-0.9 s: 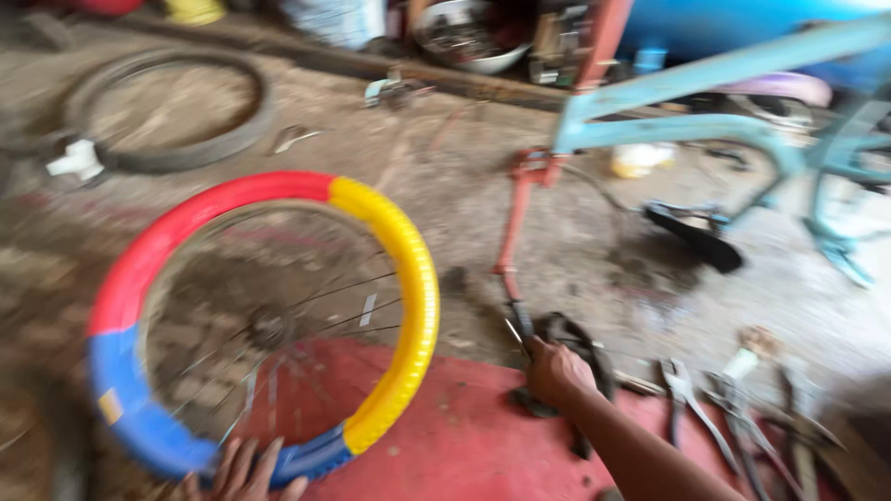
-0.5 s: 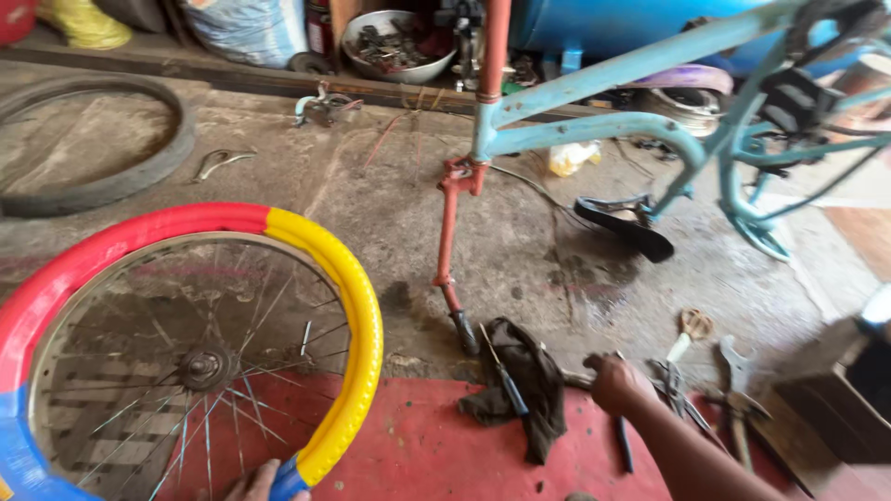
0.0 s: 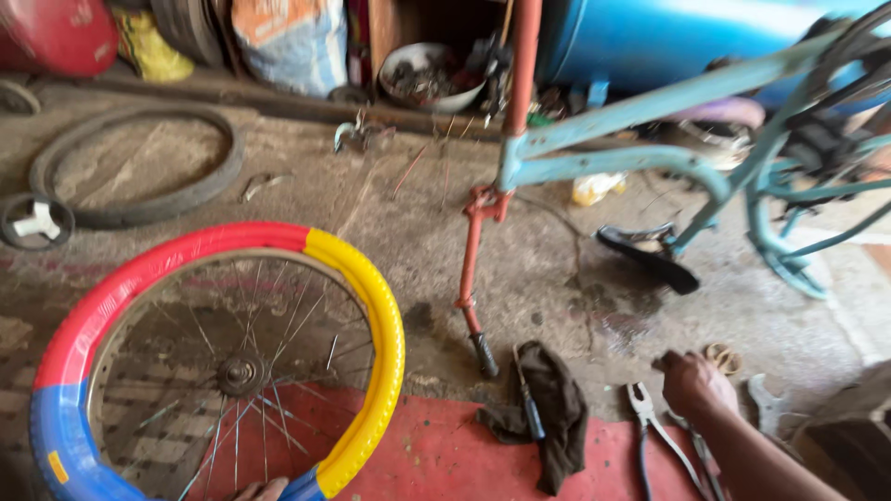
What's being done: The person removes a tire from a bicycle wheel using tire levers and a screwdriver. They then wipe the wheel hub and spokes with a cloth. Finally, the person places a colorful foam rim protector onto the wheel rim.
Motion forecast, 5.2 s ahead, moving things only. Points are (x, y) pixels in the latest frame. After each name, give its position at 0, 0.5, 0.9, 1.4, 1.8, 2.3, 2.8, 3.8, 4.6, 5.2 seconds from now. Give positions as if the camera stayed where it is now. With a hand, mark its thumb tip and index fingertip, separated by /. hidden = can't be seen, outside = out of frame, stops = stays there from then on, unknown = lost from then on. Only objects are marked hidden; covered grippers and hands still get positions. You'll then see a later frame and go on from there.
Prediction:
bicycle wheel with red, yellow and blue tire: (237, 373) (216, 372) (216, 372) (236, 366) (275, 379) (293, 381) (289, 394) (294, 394) (274, 387) (275, 387)
long metal screwdriver: (535, 356) (378, 229) outside (211, 185) (270, 226) (393, 258) (444, 320) (274, 240) (221, 293) (242, 281)
left hand: (299, 491)/(290, 448) (228, 216)/(192, 141) outside (98, 417)/(49, 435) (147, 452)/(135, 474) (154, 421)/(75, 436) (135, 424)/(68, 401) (160, 425)/(74, 414) (129, 456)/(93, 456) (133, 454)/(93, 455)
right hand: (657, 359)/(655, 350) (490, 270)/(466, 237) (266, 330)/(251, 243) (275, 212)/(302, 192) (299, 246)/(299, 222) (404, 283)/(411, 269) (446, 340)/(441, 337) (300, 260)/(315, 241) (254, 291)/(254, 288) (269, 285)/(266, 274)

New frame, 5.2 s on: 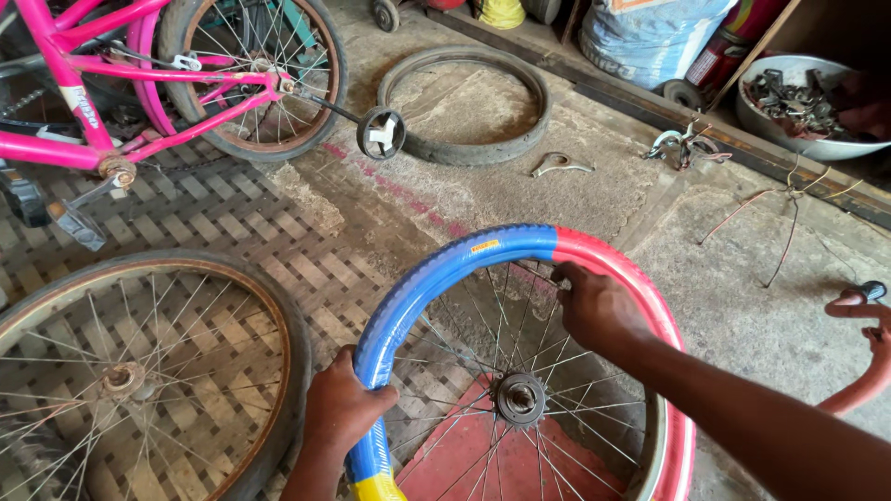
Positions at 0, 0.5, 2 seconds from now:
long metal screwdriver: (547, 280) (584, 290) hidden
left hand: (390, 388)/(361, 365) (394, 386)/(373, 367) (414, 379)/(370, 348)
right hand: (561, 292)/(558, 276) (594, 308)/(590, 282) (599, 243)/(579, 229)

